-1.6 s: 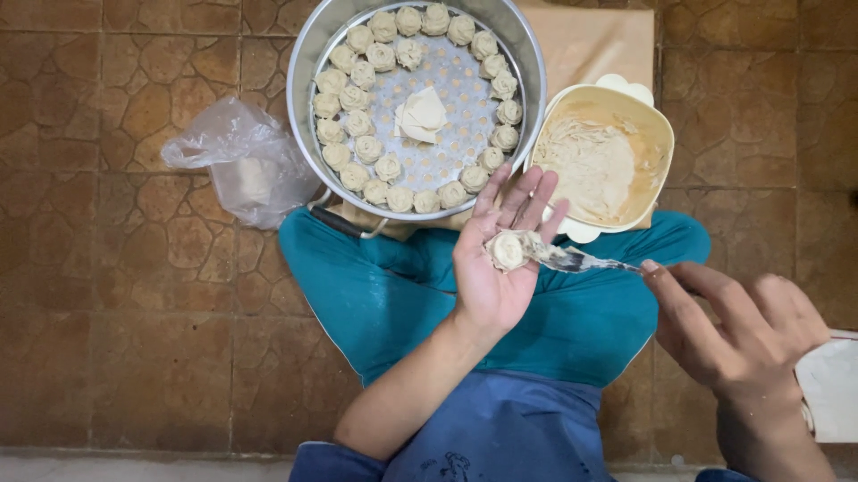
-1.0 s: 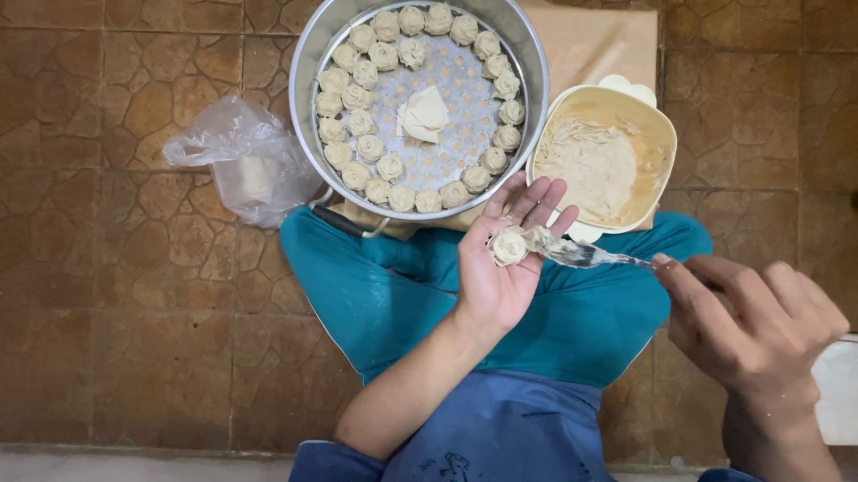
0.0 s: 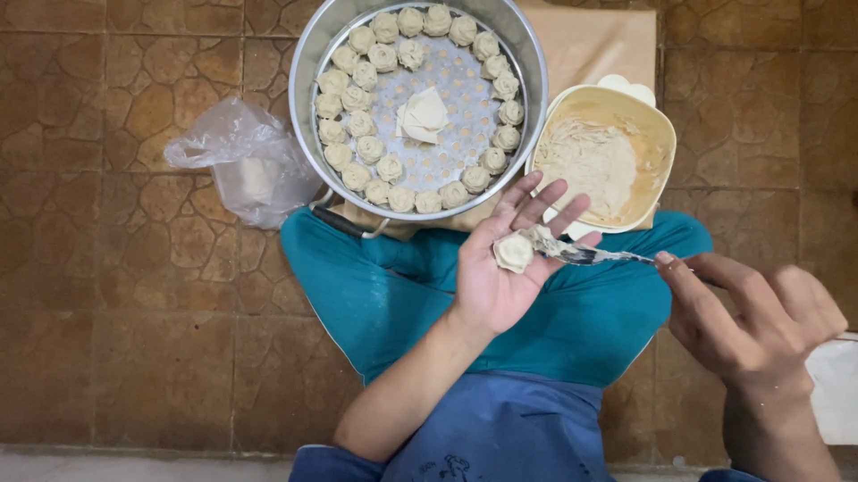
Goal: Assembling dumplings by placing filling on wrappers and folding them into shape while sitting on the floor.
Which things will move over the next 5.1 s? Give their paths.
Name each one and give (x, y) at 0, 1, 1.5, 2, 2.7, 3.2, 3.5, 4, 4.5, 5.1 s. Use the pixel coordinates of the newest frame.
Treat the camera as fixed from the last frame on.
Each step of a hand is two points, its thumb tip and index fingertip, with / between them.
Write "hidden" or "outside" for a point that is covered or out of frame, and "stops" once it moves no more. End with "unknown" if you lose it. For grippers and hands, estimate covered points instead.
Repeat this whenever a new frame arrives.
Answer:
small pale dumpling: (513, 252) (477, 227) (485, 224) (475, 217) (478, 209) (473, 211) (477, 209) (496, 222) (506, 232) (503, 229)
metal fork: (622, 256) (697, 209) (643, 200) (650, 177) (617, 174) (624, 178) (644, 169) (621, 226) (602, 217) (599, 230)
left hand: (510, 209)/(538, 178) (455, 184)/(494, 151) (463, 179)/(504, 148) (453, 173)/(494, 142) (455, 166)/(497, 138) (453, 171)/(490, 144) (459, 169)/(494, 143) (476, 172)/(521, 150) (485, 176)/(535, 162) (485, 180)/(528, 153)
right hand: (679, 272)/(657, 261) (733, 218)/(723, 224) (660, 198)/(668, 210) (679, 172)/(688, 200) (635, 175)/(636, 177) (641, 180)/(640, 178) (673, 175)/(670, 178) (655, 226)/(652, 230) (626, 210)/(635, 224) (633, 221)/(639, 239)

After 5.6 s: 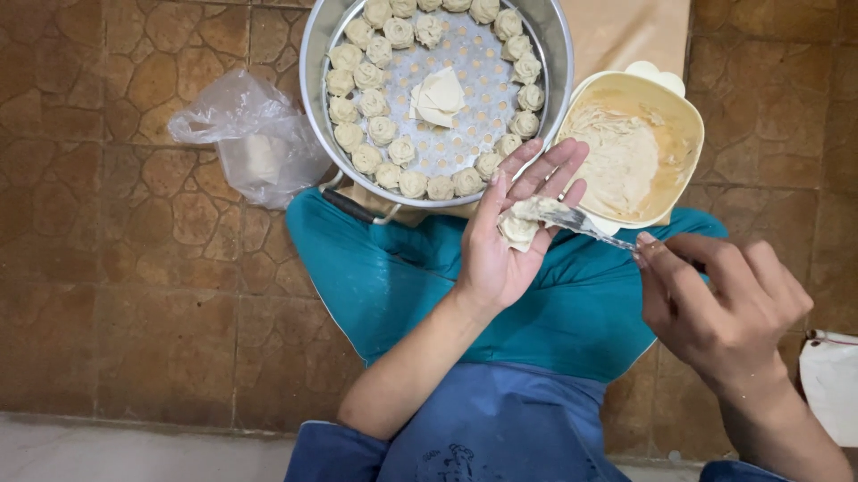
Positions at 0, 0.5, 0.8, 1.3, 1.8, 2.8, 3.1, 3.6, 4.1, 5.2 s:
small pale dumpling: (519, 228) (523, 230) (525, 231) (521, 230) (535, 241) (523, 234) (539, 236) (531, 236) (531, 237) (526, 231)
metal fork: (614, 241) (621, 239) (636, 241) (633, 240) (637, 248) (643, 260) (649, 254) (658, 260) (655, 260) (648, 261)
left hand: (499, 173)/(540, 146) (514, 175)/(549, 149) (515, 174)/(548, 143) (518, 184)/(558, 153) (527, 208)/(562, 154) (526, 194)/(546, 146) (522, 189)/(577, 155) (534, 193)/(563, 151) (518, 187)/(569, 150) (528, 189)/(567, 154)
right hand: (641, 238)/(649, 253) (651, 233)/(657, 249) (682, 233)/(676, 254) (663, 230)/(668, 246) (669, 241)/(671, 260) (688, 262)/(686, 273) (693, 262)/(689, 263) (702, 266)/(700, 269) (703, 265)/(698, 265) (689, 268)/(695, 274)

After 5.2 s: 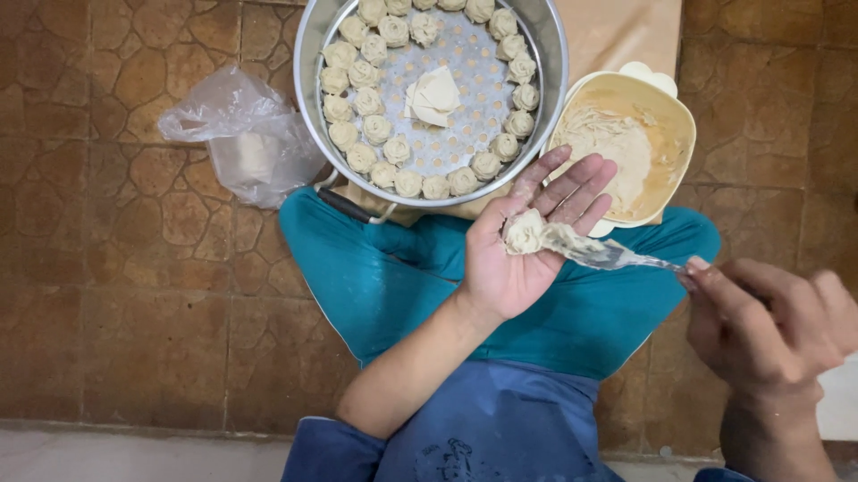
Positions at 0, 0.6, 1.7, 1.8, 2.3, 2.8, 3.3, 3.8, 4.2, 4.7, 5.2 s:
small pale dumpling: (524, 232) (518, 220) (497, 202) (498, 202) (498, 205) (494, 203) (488, 206) (498, 204) (521, 197) (536, 197) (534, 197)
metal fork: (646, 261) (710, 231) (628, 161) (625, 160) (620, 161) (622, 157) (636, 155) (676, 143) (677, 153) (670, 148) (652, 149)
left hand: (527, 189)/(566, 154) (499, 170)/(550, 136) (476, 157)/(518, 127) (479, 159)/(520, 128) (483, 162)/(521, 133) (473, 160)/(515, 131) (467, 164)/(509, 133) (481, 161)/(520, 134) (509, 156)/(547, 133) (527, 159)/(565, 144) (526, 161)/(565, 144)
right hand: (687, 268)/(693, 274) (734, 231)/(730, 246) (651, 163)/(653, 182) (646, 158)/(652, 174) (640, 167)/(638, 165) (640, 163)/(638, 160) (656, 160)/(655, 159) (732, 153)/(714, 172) (703, 146)/(713, 166) (697, 143)/(701, 154) (670, 142)/(676, 149)

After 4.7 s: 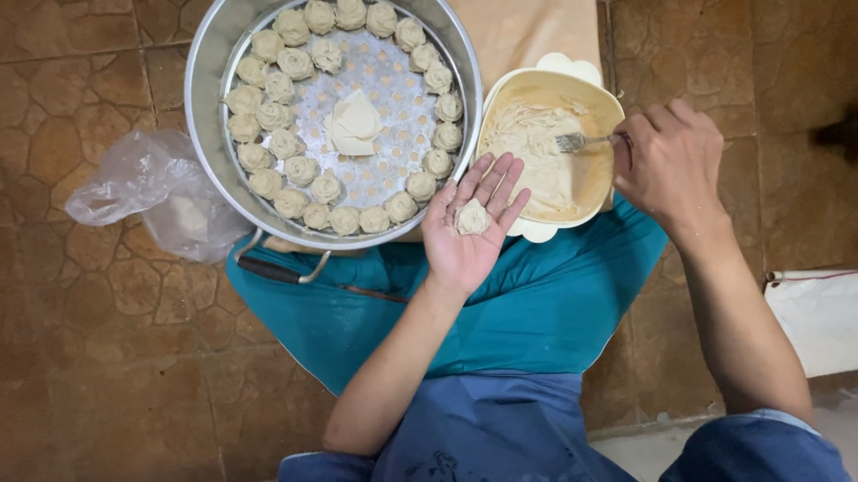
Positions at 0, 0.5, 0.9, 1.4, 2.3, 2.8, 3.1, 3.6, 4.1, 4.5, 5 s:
small pale dumpling: (471, 217) (469, 218) (461, 222) (450, 228) (471, 221) (471, 221) (471, 219) (471, 218) (468, 219) (465, 218) (483, 248)
metal fork: (599, 139) (583, 142) (598, 144) (622, 147) (609, 138) (618, 141) (600, 138) (603, 136) (632, 133) (659, 132) (617, 229)
left hand: (453, 181)/(490, 157) (453, 182)/(490, 157) (441, 184)/(478, 158) (435, 191)/(466, 158) (457, 183)/(496, 162) (457, 184)/(497, 161) (457, 182)/(496, 161) (456, 181)/(496, 160) (447, 180)/(495, 159) (447, 179)/(485, 152) (458, 195)/(522, 173)
right hand: (625, 130)/(631, 141) (599, 132)/(606, 139) (618, 141)/(626, 142) (646, 149)/(652, 151) (657, 134)/(643, 150) (656, 136)/(654, 169) (614, 128)/(630, 141) (625, 134)/(630, 133) (654, 132)/(663, 133) (688, 129)/(705, 143) (643, 220)/(654, 226)

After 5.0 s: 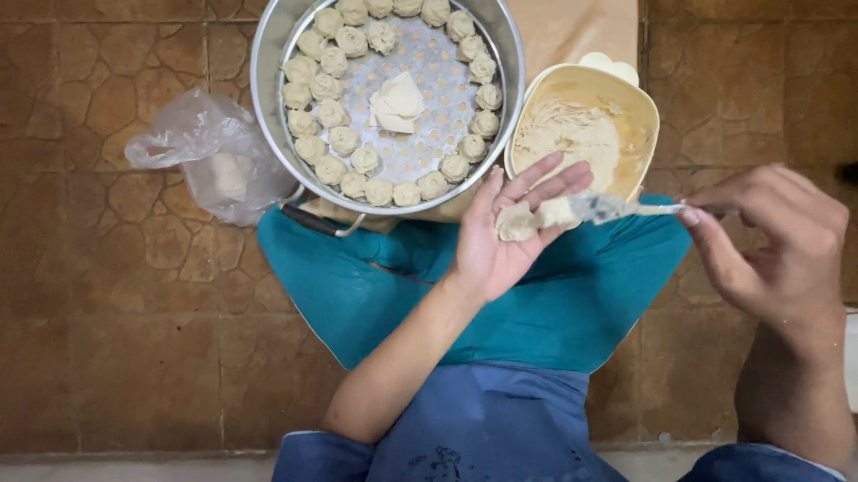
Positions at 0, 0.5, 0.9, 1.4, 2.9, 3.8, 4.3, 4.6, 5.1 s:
small pale dumpling: (516, 222) (514, 240) (513, 241) (504, 238) (496, 229) (497, 234) (511, 237) (505, 233) (500, 233)
metal fork: (652, 209) (621, 219) (618, 225) (611, 240) (611, 244) (609, 237) (623, 236) (617, 237) (615, 247)
left hand: (499, 167)/(562, 154) (494, 174)/(573, 172) (495, 178)/(572, 174) (505, 185)/(548, 151) (503, 191)/(529, 146) (501, 194)/(536, 150) (498, 208)/(546, 154) (505, 194)/(535, 154) (500, 196)/(529, 153)
right hand: (679, 200)/(688, 208) (645, 206)/(655, 215) (656, 218)/(663, 222) (657, 243)/(648, 248) (660, 252)/(649, 264) (647, 232)/(654, 255) (664, 236)/(667, 253) (653, 231)/(658, 251) (649, 252)/(653, 262)

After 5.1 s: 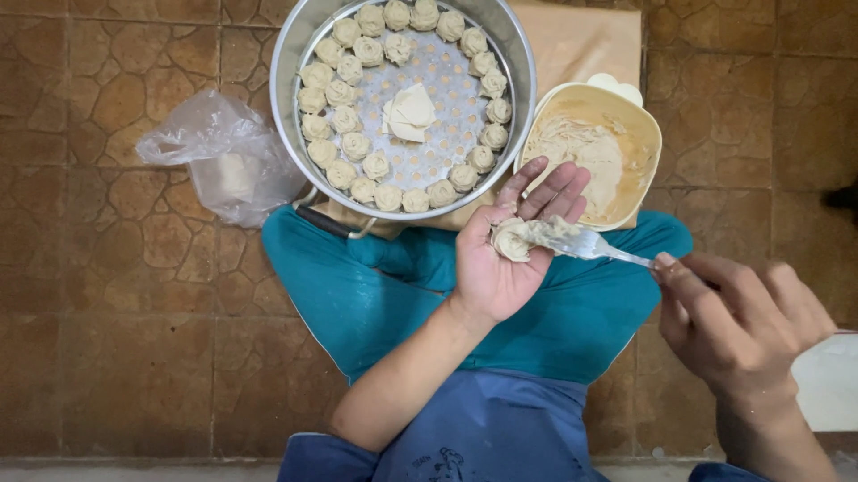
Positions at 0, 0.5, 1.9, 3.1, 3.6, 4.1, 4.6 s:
left hand: (513, 204)/(543, 163) (526, 205)/(556, 171) (509, 199)/(546, 163) (519, 207)/(542, 169) (516, 203)/(559, 175) (510, 189)/(542, 170) (521, 202)/(543, 166)
right hand: (658, 261)/(662, 272) (677, 249)/(677, 269) (673, 278)/(675, 278) (681, 270)/(686, 278) (669, 260)/(663, 264) (668, 269)/(670, 271) (685, 269)/(688, 271)

